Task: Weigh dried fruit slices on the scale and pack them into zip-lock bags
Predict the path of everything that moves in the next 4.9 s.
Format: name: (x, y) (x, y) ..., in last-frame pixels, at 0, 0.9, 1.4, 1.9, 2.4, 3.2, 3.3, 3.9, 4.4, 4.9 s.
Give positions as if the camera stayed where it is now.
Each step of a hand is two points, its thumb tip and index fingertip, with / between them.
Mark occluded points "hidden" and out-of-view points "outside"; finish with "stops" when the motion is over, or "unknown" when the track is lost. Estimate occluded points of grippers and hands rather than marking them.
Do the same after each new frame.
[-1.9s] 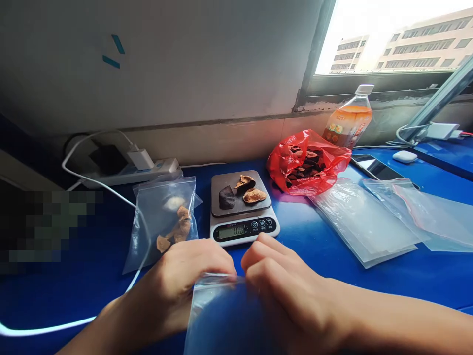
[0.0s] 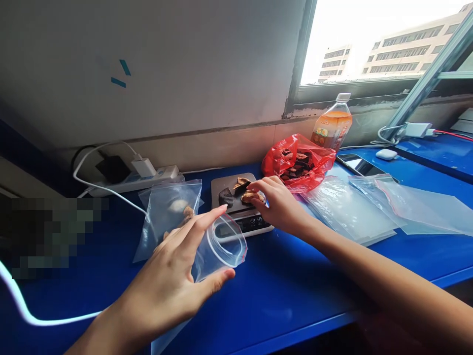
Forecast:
clear zip-lock bag: (203, 268) (202, 271) (201, 268) (190, 272) (180, 271) (187, 261) (195, 259) (224, 238) (232, 253) (219, 232)
dark dried fruit slice: (225, 197) (225, 197) (225, 197) (225, 197) (235, 210) hidden hidden hidden hidden hidden
left hand: (227, 262)/(225, 207) (228, 258)/(223, 206) (226, 257)/(221, 204) (225, 254)/(210, 197) (218, 248)/(202, 196) (221, 248)/(196, 192) (204, 221)/(189, 189) (209, 214)/(212, 208) (192, 208)/(188, 214) (179, 198)/(176, 198)
right hand: (254, 198)/(249, 196) (233, 234)/(230, 226) (253, 187)/(252, 189) (235, 202)/(226, 195) (237, 220)/(229, 214) (219, 226)/(219, 232) (228, 215)/(227, 224) (245, 186)/(247, 188) (237, 189)/(241, 187) (227, 221)/(242, 224)

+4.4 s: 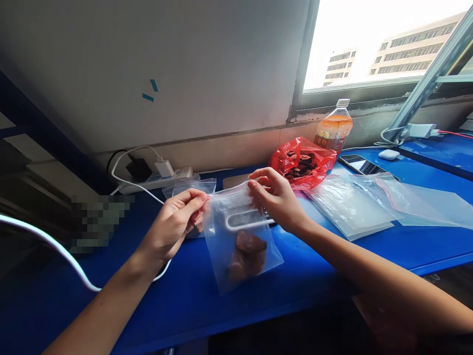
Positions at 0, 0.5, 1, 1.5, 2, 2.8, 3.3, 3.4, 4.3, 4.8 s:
clear zip-lock bag: (242, 237) (231, 220) (238, 226) (263, 257) (261, 259) (190, 205) (196, 199) stops
left hand: (212, 196)/(208, 202) (200, 189)/(196, 190) (205, 199)/(205, 202) (230, 217)/(231, 220) (230, 217)/(231, 221) (157, 188)/(154, 185) (167, 164)/(137, 138) (184, 178)/(161, 151) (212, 209)/(212, 201) (211, 210)/(212, 203)
right hand: (248, 182)/(251, 181) (239, 208)/(251, 212) (250, 191)/(250, 178) (241, 218)/(229, 215) (243, 219)/(229, 215) (293, 163)/(291, 153) (322, 156)/(315, 147) (313, 158)/(307, 155) (298, 154)/(295, 144) (295, 155)/(289, 158)

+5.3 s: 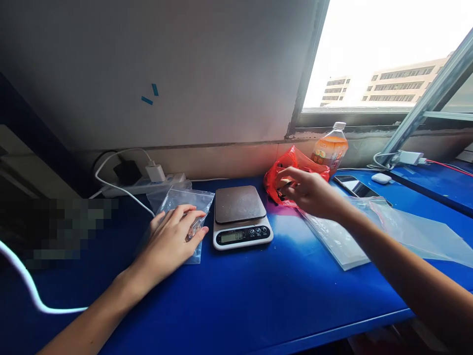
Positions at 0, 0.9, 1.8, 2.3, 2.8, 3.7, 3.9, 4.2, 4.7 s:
pale dried fruit slice: (285, 189) (215, 237) (221, 226) (240, 197) stops
dark round dried fruit slice: hidden hidden hidden hidden hidden (259, 210) (254, 206) (249, 210) (249, 210)
left hand: (203, 225)/(204, 216) (206, 233)/(218, 226) (213, 217)/(207, 222) (231, 193)/(225, 194) (210, 205)/(210, 204) (212, 213)/(212, 216) (214, 218)/(215, 222) (216, 220)/(217, 224) (218, 218)/(219, 222)
right hand: (286, 192)/(278, 187) (255, 238)/(253, 222) (275, 245)/(262, 232) (283, 248)/(267, 226) (295, 173)/(289, 176) (262, 206)/(261, 207) (258, 212)/(255, 213) (270, 199)/(262, 196) (298, 180)/(293, 182)

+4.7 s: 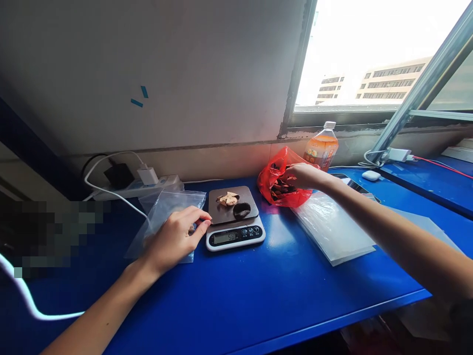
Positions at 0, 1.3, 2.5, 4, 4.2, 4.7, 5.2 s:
left hand: (210, 220)/(211, 224) (208, 225)/(210, 227) (208, 227)/(211, 227) (213, 234)/(215, 233) (212, 232)/(214, 230) (211, 230)/(212, 227) (210, 229)/(212, 226)
right hand: (290, 180)/(286, 181) (283, 181)/(293, 192) (279, 184)/(285, 183) (247, 191)/(244, 194) (250, 191)/(246, 191) (282, 184)/(271, 179) (304, 176)/(290, 179)

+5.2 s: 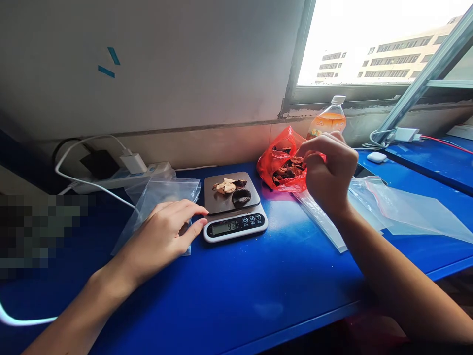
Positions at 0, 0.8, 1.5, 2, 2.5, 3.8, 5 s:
zip-lock bag with red strip: hidden (336, 211) (345, 207) (334, 230) (263, 294) (278, 317) (271, 320)
left hand: (206, 220)/(208, 216) (203, 217)/(205, 215) (203, 216)/(205, 213) (201, 218)/(206, 214) (233, 243)/(242, 237) (228, 263)/(225, 285) (227, 270)/(227, 281)
right hand: (313, 157)/(296, 160) (334, 154)/(322, 153) (322, 185)/(313, 171) (304, 183)/(297, 186) (246, 240)/(239, 239) (254, 270)/(239, 276) (261, 279)/(238, 279)

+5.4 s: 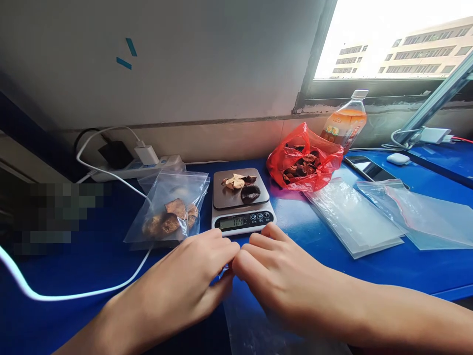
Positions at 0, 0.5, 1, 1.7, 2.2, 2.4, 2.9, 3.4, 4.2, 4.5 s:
zip-lock bag with red strip: (270, 320) (274, 320) (217, 293) (203, 235) (196, 227) (199, 234) (202, 238) (205, 240) (214, 243) (182, 228)
dark round dried fruit slice: (250, 193) (250, 193) (250, 193) (250, 193) (250, 193) (250, 193) (254, 196) (260, 205) hidden hidden
left hand: (230, 269)/(231, 282) (241, 264)/(229, 282) (219, 229)/(216, 211) (222, 235)/(217, 183) (215, 229)/(207, 177) (221, 240)/(214, 185) (225, 244)/(224, 194) (225, 246)/(227, 195) (231, 257)/(235, 195) (210, 242)/(194, 162)
right hand: (255, 273)/(244, 285) (263, 266)/(256, 283) (254, 254)/(242, 242) (307, 191)/(337, 167) (295, 193)/(291, 182) (264, 201)/(258, 193) (256, 202)/(254, 193) (255, 210)/(262, 211) (249, 249)/(238, 229) (249, 184)/(241, 168)

